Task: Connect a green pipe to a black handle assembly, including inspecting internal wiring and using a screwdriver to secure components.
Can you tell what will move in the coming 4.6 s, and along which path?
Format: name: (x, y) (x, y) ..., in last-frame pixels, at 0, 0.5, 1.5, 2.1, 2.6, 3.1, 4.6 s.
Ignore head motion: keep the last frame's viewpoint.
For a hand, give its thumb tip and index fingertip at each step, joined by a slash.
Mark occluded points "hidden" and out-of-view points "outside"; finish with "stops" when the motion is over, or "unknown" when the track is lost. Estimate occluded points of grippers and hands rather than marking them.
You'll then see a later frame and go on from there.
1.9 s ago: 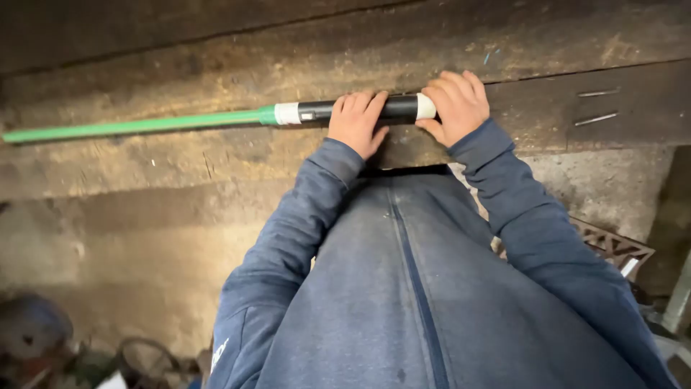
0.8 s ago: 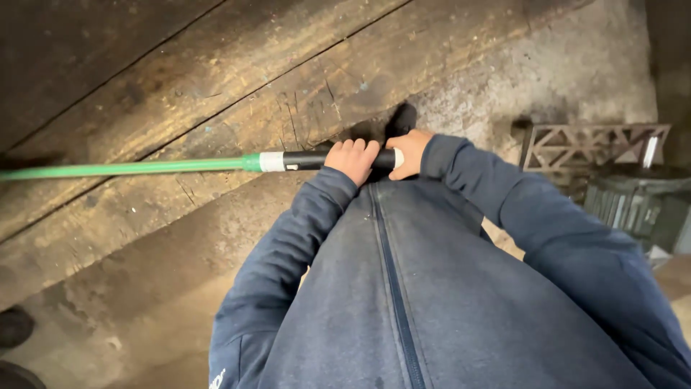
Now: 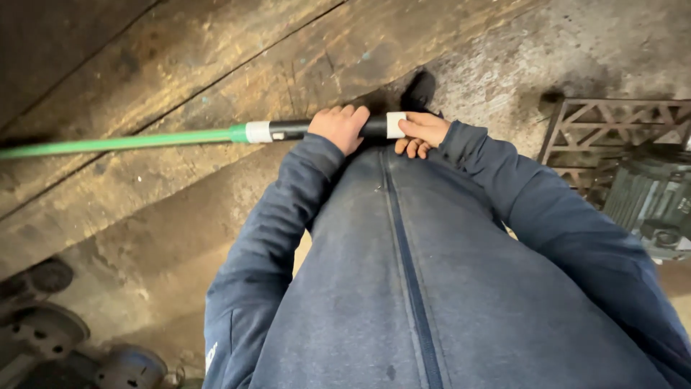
white end cap: (396, 125) (397, 125) (401, 121) (403, 124) (407, 122) (408, 121) (421, 119)
right hand: (401, 121)/(392, 127) (395, 135)/(392, 105) (401, 127)/(392, 111) (401, 136)/(398, 108) (402, 134)/(395, 113) (405, 137)/(407, 93) (422, 127)/(403, 106)

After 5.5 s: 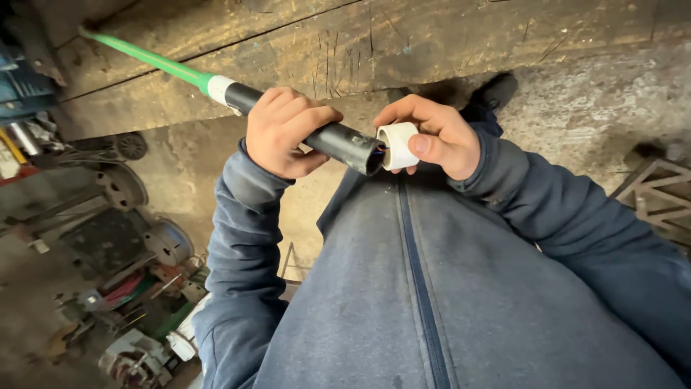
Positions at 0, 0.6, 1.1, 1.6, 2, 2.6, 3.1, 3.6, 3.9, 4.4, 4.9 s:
green pipe with black handle: (201, 81) (209, 63) (213, 54) (221, 58) (232, 55) (235, 53) (225, 57) (245, 88) (247, 98) (226, 95) (241, 92)
white end cap: (398, 146) (405, 136) (395, 146) (390, 148) (384, 150) (378, 152) (374, 152) (451, 148) hidden hidden hidden
left hand: (326, 148)/(334, 117) (327, 137)/(339, 100) (322, 141)/(333, 101) (318, 142)/(328, 110) (314, 141)/(323, 109) (312, 143)/(319, 109) (311, 144)/(315, 109) (388, 145)/(400, 116) (377, 153)/(390, 127) (237, 118)/(209, 74) (242, 103)/(215, 59)
right hand: (416, 139)/(379, 120) (423, 100)/(369, 115) (418, 96)/(354, 123) (403, 183)/(395, 67) (379, 175)/(396, 125) (394, 182)/(373, 126) (399, 180)/(365, 132) (447, 162)/(440, 128) (401, 169)/(408, 134) (361, 150)/(382, 129) (325, 139)/(337, 109)

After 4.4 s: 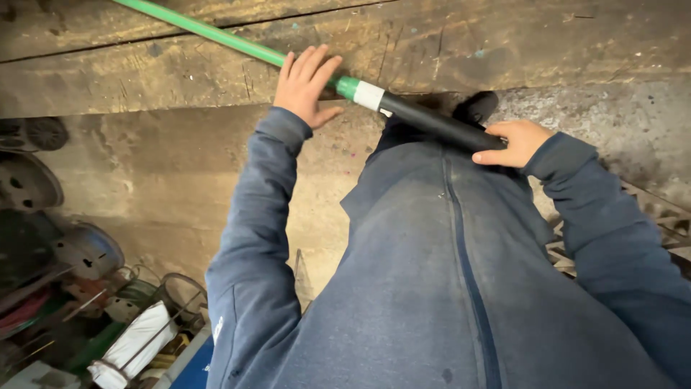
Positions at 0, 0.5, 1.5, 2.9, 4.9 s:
green pipe with black handle: (336, 84) (342, 84) (397, 131) outside outside
left hand: (340, 110)/(337, 59) (340, 95)/(334, 43) (338, 108)/(329, 105) (464, 23)/outside outside
right hand: (477, 160)/(486, 143) (435, 145)/(441, 118) (512, 196)/(511, 172) outside unknown

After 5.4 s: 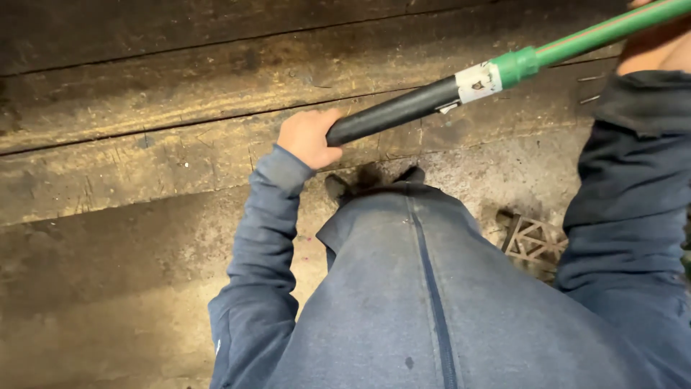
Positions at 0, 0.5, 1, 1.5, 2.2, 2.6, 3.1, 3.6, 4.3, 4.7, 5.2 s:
green pipe with black handle: (533, 59) (494, 91) (464, 91) (402, 105) (319, 238) (287, 252) (247, 132) (326, 45) (368, 10) (356, 25) (377, 27)
white end cap: hidden hidden (285, 211) hidden hidden (400, 336) (391, 225) (488, 114) (526, 62) (510, 64) (520, 65)
left hand: (339, 146)/(339, 121) (326, 170)/(326, 142) (308, 192)/(327, 188) (294, 228)/(300, 216) (359, 337)/(345, 323) (389, 324)/(380, 317) (367, 211)/(367, 203) (445, 97)/(446, 105) (408, 116)/(408, 109) (372, 88)/(372, 82) (301, 26)/outside
right hand: outside (643, 34)/(609, 28) (550, 33)/(545, 41) (463, 35)/(457, 33) (299, 186)/(285, 169) (255, 234)/(239, 213) (406, 161)/(395, 160) (476, 125)/(488, 87) (506, 72)/(515, 46) (490, 73)/(500, 46) (485, 87)/(503, 64)

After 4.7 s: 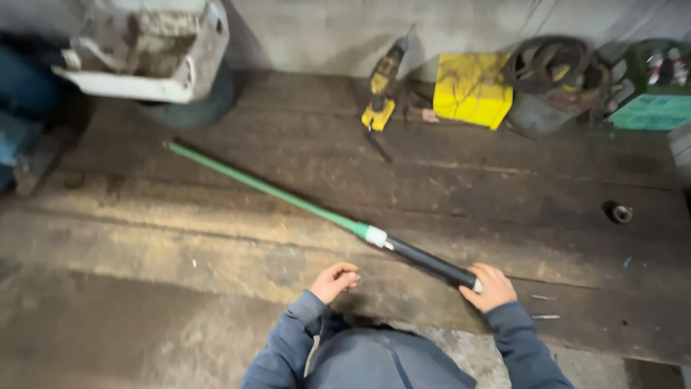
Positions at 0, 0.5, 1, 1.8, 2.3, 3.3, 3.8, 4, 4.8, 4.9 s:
green pipe with black handle: (352, 227) (367, 232) (360, 235) (346, 258) (355, 217) (370, 240) (371, 230) (371, 228) (370, 250) (368, 252)
white end cap: (478, 285) (489, 289) (483, 282) (479, 255) (495, 201) hidden hidden hidden (513, 266) (511, 267)
red-handled screwdriver: hidden outside outside outside (441, 59) (513, 322) (472, 321) (479, 323) (461, 322) (456, 324)
left hand: (352, 275)/(356, 270) (312, 220)/(312, 195) (304, 219)/(305, 207) (282, 256)/(279, 242) (302, 228)/(299, 214) (372, 256)/(378, 233) (378, 227)/(382, 216) (377, 225)/(381, 217) (369, 264)/(378, 242) (367, 265)/(377, 246)
right hand: (461, 289)/(469, 268) (457, 300)/(474, 284) (469, 234)/(483, 219) outside (489, 154)/(489, 152) (492, 300)/(489, 302) (474, 315)/(465, 316) (477, 317)/(469, 318) (459, 313)/(458, 312) (458, 313)/(457, 312)

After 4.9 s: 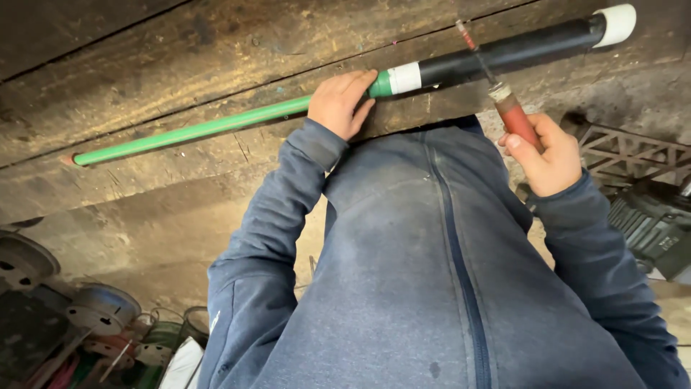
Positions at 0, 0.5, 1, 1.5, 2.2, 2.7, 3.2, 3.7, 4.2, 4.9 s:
green pipe with black handle: (365, 86) (365, 102) (362, 81) (365, 65) (362, 65) (368, 55) (367, 48) (363, 51) stops
white end cap: (617, 25) (603, 41) (611, 25) (609, 21) hidden hidden hidden hidden hidden hidden
red-handled screwdriver: (504, 100) (498, 105) (498, 107) (495, 105) (536, 103) (462, 123) (435, 119) stops
left hand: (370, 104)/(374, 72) (372, 117)/(375, 91) (369, 98)/(365, 67) (390, 84)/(384, 39) (391, 74)/(383, 43) (394, 63)/(391, 27) (389, 59)/(386, 24) (383, 60)/(382, 22) (362, 68)/(379, 15) (359, 68)/(380, 16)
right hand: (512, 139)/(510, 129) (507, 142)/(512, 131) (510, 142)/(511, 129) (506, 141)/(512, 128) (526, 143)/(524, 127) (473, 164)/(485, 132) (437, 160)/(450, 136) (433, 161)/(449, 137) (433, 162)/(449, 138) (432, 159)/(450, 131)

